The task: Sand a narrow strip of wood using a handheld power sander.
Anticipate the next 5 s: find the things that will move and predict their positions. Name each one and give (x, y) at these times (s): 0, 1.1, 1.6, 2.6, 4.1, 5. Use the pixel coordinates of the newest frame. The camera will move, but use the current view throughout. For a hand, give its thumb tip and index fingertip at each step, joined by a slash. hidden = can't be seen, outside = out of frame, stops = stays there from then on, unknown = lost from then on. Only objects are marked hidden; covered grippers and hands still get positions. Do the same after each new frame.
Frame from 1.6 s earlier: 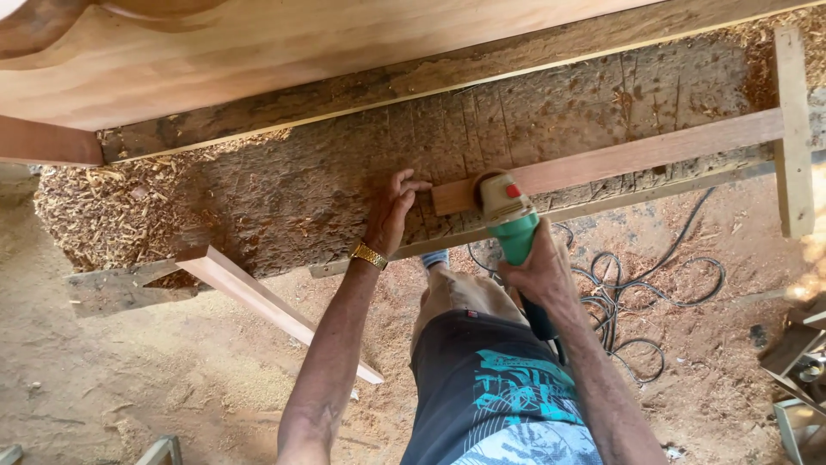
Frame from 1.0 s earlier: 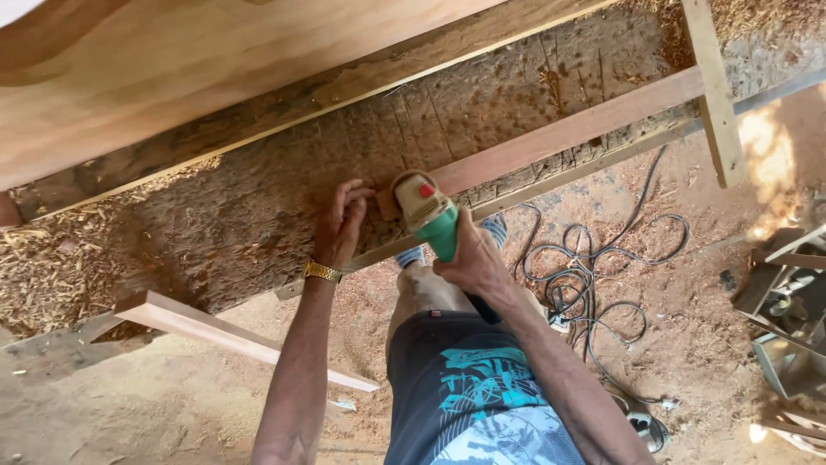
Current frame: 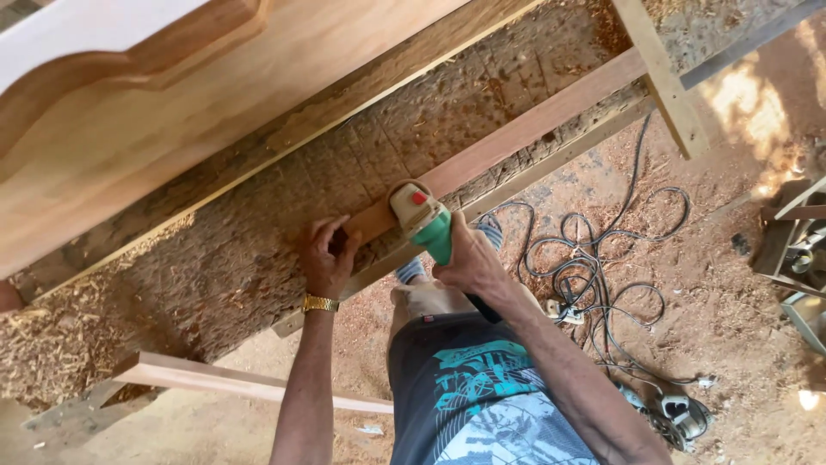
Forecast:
green handheld power sander: (441, 242) (595, 171) (531, 195) (434, 256) (448, 260) (554, 225)
narrow reddish wood strip: (497, 146) (495, 158) (490, 153) (487, 153) (495, 154) (491, 185)
left hand: (361, 232)/(349, 216) (367, 243)/(349, 223) (368, 237)/(348, 218) (342, 236)/(336, 224) (340, 232)/(337, 228) (447, 231)/(420, 204)
right hand: (430, 270)/(445, 228) (567, 187)/(593, 153) (512, 217)/(533, 182) (440, 278)/(443, 237) (443, 286)/(456, 240) (543, 254)/(565, 221)

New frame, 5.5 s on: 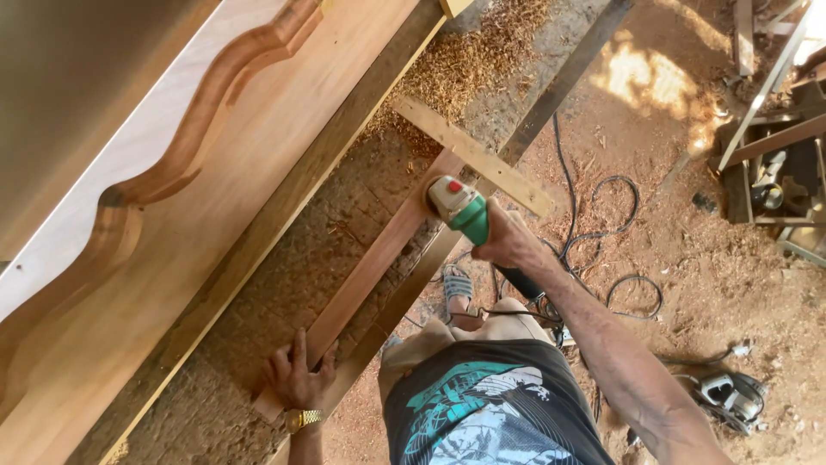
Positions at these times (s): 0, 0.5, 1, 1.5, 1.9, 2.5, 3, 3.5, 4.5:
green handheld power sander: (479, 227) (471, 224) (407, 289) (381, 307) (445, 244) (455, 240) (425, 271) (498, 216) (446, 353)
narrow reddish wood strip: (361, 282) (357, 276) (352, 278) (341, 301) (348, 298) (353, 297) (351, 290) (354, 285) (387, 269)
left hand: (333, 345)/(303, 326) (325, 339)/(297, 321) (328, 336)/(297, 324) (321, 356)/(286, 342) (317, 364)/(286, 344) (315, 366)/(287, 340) (321, 356)/(291, 341) (325, 362)/(287, 333) (311, 374)/(328, 361)
right hand: (479, 256)/(479, 212) (469, 259)/(466, 206) (418, 313)/(412, 273) (402, 330)/(387, 293) (450, 271)/(447, 228) (457, 270)/(456, 225) (433, 303)/(428, 262) (485, 244)/(498, 195) (440, 376)/(439, 330)

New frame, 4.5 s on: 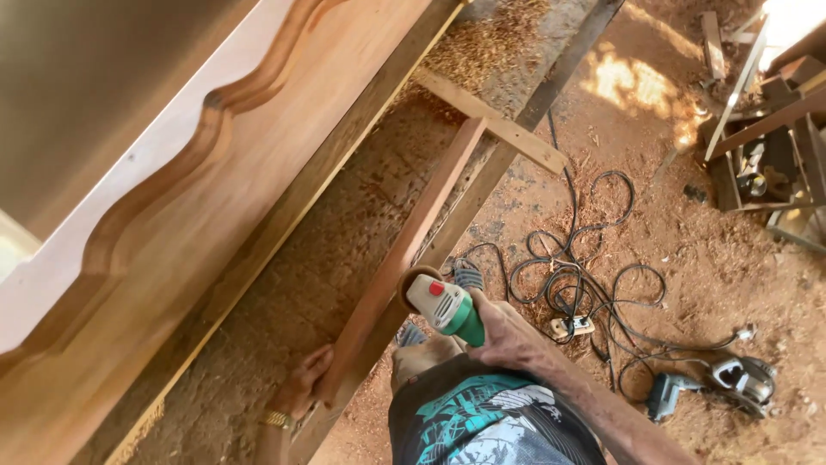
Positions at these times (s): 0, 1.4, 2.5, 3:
green handheld power sander: (466, 324) (390, 349) (529, 161) (595, 210)
narrow reddish wood strip: (401, 257) (423, 215) (391, 285) (373, 257)
left hand: (329, 358)/(344, 349) (319, 336)/(326, 327) (304, 371)/(317, 362) (268, 327)/(270, 339)
right hand: (461, 347)/(459, 303) (390, 375)/(392, 333) (521, 189)/(521, 143) (564, 227)/(593, 187)

